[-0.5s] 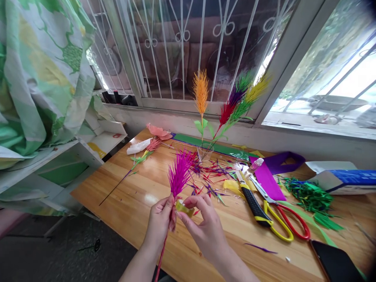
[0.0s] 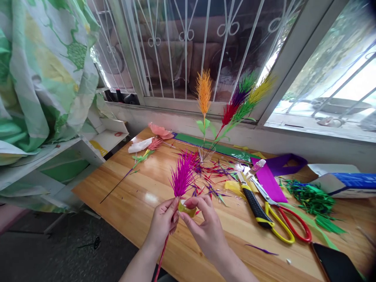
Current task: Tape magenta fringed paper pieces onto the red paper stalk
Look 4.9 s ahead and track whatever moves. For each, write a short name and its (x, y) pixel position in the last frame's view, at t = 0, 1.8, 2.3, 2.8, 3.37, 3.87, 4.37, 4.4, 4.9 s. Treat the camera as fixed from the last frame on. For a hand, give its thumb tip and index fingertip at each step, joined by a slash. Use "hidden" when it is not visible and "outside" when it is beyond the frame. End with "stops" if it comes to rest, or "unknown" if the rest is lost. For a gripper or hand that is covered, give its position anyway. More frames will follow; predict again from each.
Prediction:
magenta fringed paper flower on red stalk: (180, 182) (178, 184) (177, 181) (177, 173) (176, 179) (173, 179) (173, 180) (173, 179) (178, 182)
yellowish tape roll: (187, 208) (176, 206) (152, 200) (160, 194) (162, 189) (158, 192) (159, 192) (159, 191) (164, 195)
left hand: (178, 198)/(181, 207) (176, 205)/(175, 206) (172, 193)/(173, 199) (170, 198)/(171, 202) (172, 195)/(175, 194) (168, 196)/(171, 194) (167, 197)/(171, 194) (168, 197)/(171, 193) (172, 200)/(177, 198)
right hand: (184, 212)/(186, 209) (171, 210)/(169, 206) (152, 203)/(153, 207) (168, 195)/(167, 185) (215, 160)/(216, 157) (216, 160)/(218, 157) (219, 163)/(220, 160) (219, 163)/(221, 161) (222, 176)/(222, 172)

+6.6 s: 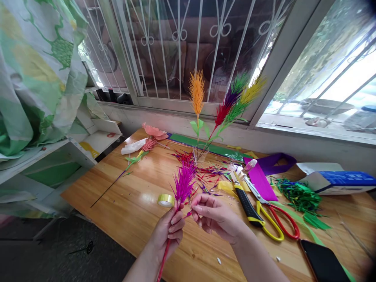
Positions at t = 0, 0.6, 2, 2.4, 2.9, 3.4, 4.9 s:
yellowish tape roll: (166, 201) (168, 201) (177, 218) (195, 227) (192, 223) (186, 218) hidden
small magenta twisted paper piece: (190, 208) (181, 194) hidden hidden hidden hidden hidden
left hand: (175, 203)/(182, 207) (179, 206)/(184, 209) (184, 215)/(179, 222) (172, 208)/(179, 215) (174, 208)/(175, 218) (172, 205)/(178, 209) unknown
right hand: (196, 208)/(194, 206) (181, 191)/(182, 193) (178, 226)/(174, 210) (196, 236)/(195, 221) (194, 232)/(191, 220) (187, 227)/(183, 215) (175, 198)/(173, 194)

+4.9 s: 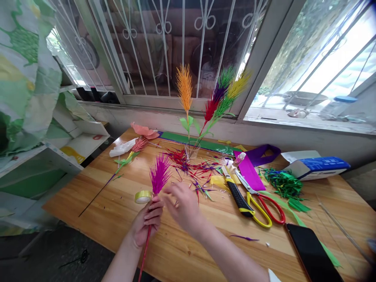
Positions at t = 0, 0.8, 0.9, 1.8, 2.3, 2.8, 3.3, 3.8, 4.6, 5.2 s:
magenta fringed paper flower on red stalk: hidden (163, 182) (165, 184) (166, 190) (164, 194) (164, 192) (165, 174) (161, 183) stops
yellowish tape roll: hidden (150, 197) (151, 199) (152, 198) (150, 199) (151, 199) (151, 202) (168, 209) (173, 212) (171, 210)
small magenta twisted paper piece: hidden (200, 189) (196, 189) (162, 187) (162, 188) (162, 187) hidden hidden hidden hidden
right hand: (167, 198)/(165, 194) (204, 192)/(203, 193) (200, 190)/(200, 192) (164, 193)/(163, 193) (164, 194)/(162, 194) (162, 192)/(161, 193) (157, 205)/(143, 193) (177, 213)/(166, 208) (182, 215)/(174, 214) (176, 217)/(173, 214)

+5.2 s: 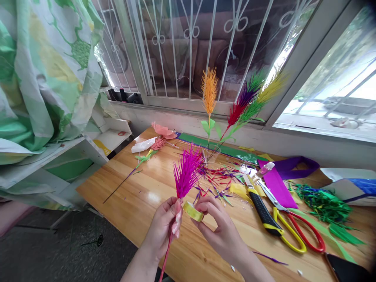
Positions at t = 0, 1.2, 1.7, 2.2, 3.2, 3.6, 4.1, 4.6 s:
magenta fringed paper flower on red stalk: (184, 180) (179, 180) (175, 180) (174, 180) (180, 182) (183, 181) stops
yellowish tape roll: (193, 211) (184, 214) (163, 204) (158, 196) (164, 196) (169, 197) stops
small magenta twisted paper piece: hidden hidden hidden hidden (210, 187) (185, 189) (179, 190) (178, 191)
left hand: (180, 202)/(181, 205) (176, 198)/(180, 204) (172, 203)/(171, 206) (167, 200)/(169, 198) (174, 202)/(178, 201) (178, 201)/(182, 202) (177, 199)/(181, 204) (177, 200)/(177, 209)
right hand: (198, 219)/(196, 216) (186, 226)/(186, 221) (161, 208)/(163, 207) (172, 202)/(170, 196) (210, 186)/(212, 187) (187, 191)/(190, 193) (180, 191)/(183, 195) (181, 191)/(181, 195)

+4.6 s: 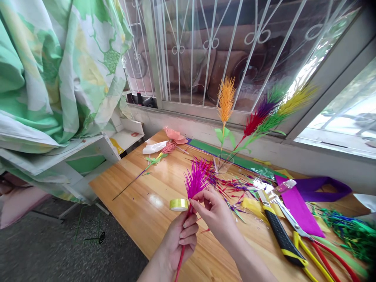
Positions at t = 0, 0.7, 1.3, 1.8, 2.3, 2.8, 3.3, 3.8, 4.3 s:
yellowish tape roll: (179, 204) (175, 203) (175, 203) (174, 203) (178, 206) (186, 217) (192, 221) (199, 228) (200, 234)
small magenta twisted paper piece: (190, 198) (193, 199) (192, 200) (191, 200) (191, 201) (191, 199) (194, 200) (196, 204) hidden
left hand: (188, 208)/(188, 218) (187, 206)/(192, 211) (186, 206)/(195, 211) (187, 206)/(196, 212) (189, 208)/(195, 208) (192, 208)/(193, 212) (196, 208)/(198, 215) (193, 209)/(199, 219) (192, 211)/(197, 221)
right hand: (193, 199)/(192, 203) (194, 199)/(197, 203) (193, 200)/(195, 205) (193, 201)/(196, 206) (192, 202)/(194, 205) (195, 201)/(194, 205) (197, 204)/(199, 204) (200, 206)/(203, 209) (205, 213)/(204, 216)

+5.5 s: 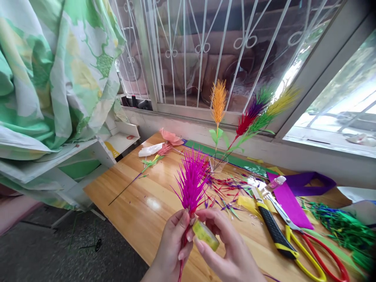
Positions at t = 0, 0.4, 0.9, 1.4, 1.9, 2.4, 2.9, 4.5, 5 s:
magenta fringed paper flower on red stalk: (192, 190) (194, 190) (193, 191) (192, 191) (193, 192) (191, 190) (193, 187) (180, 185) (178, 186)
yellowish tape roll: (205, 235) (204, 233) (209, 230) (206, 229) (206, 228) (204, 225) (201, 224) (180, 210) (161, 199)
left hand: (187, 213)/(192, 224) (188, 212)/(191, 229) (185, 212)/(185, 224) (187, 212)/(188, 220) (187, 212)/(187, 229) (184, 214)/(185, 219) (188, 206)/(188, 216) (177, 206)/(177, 207) (172, 207)/(173, 202)
right hand: (200, 238)/(197, 219) (198, 237)/(202, 227) (204, 234)/(214, 239) (202, 234)/(209, 236) (205, 234)/(211, 236) (202, 228)/(207, 231) (197, 229)/(206, 234) (175, 214)/(180, 211) (188, 193)/(187, 189)

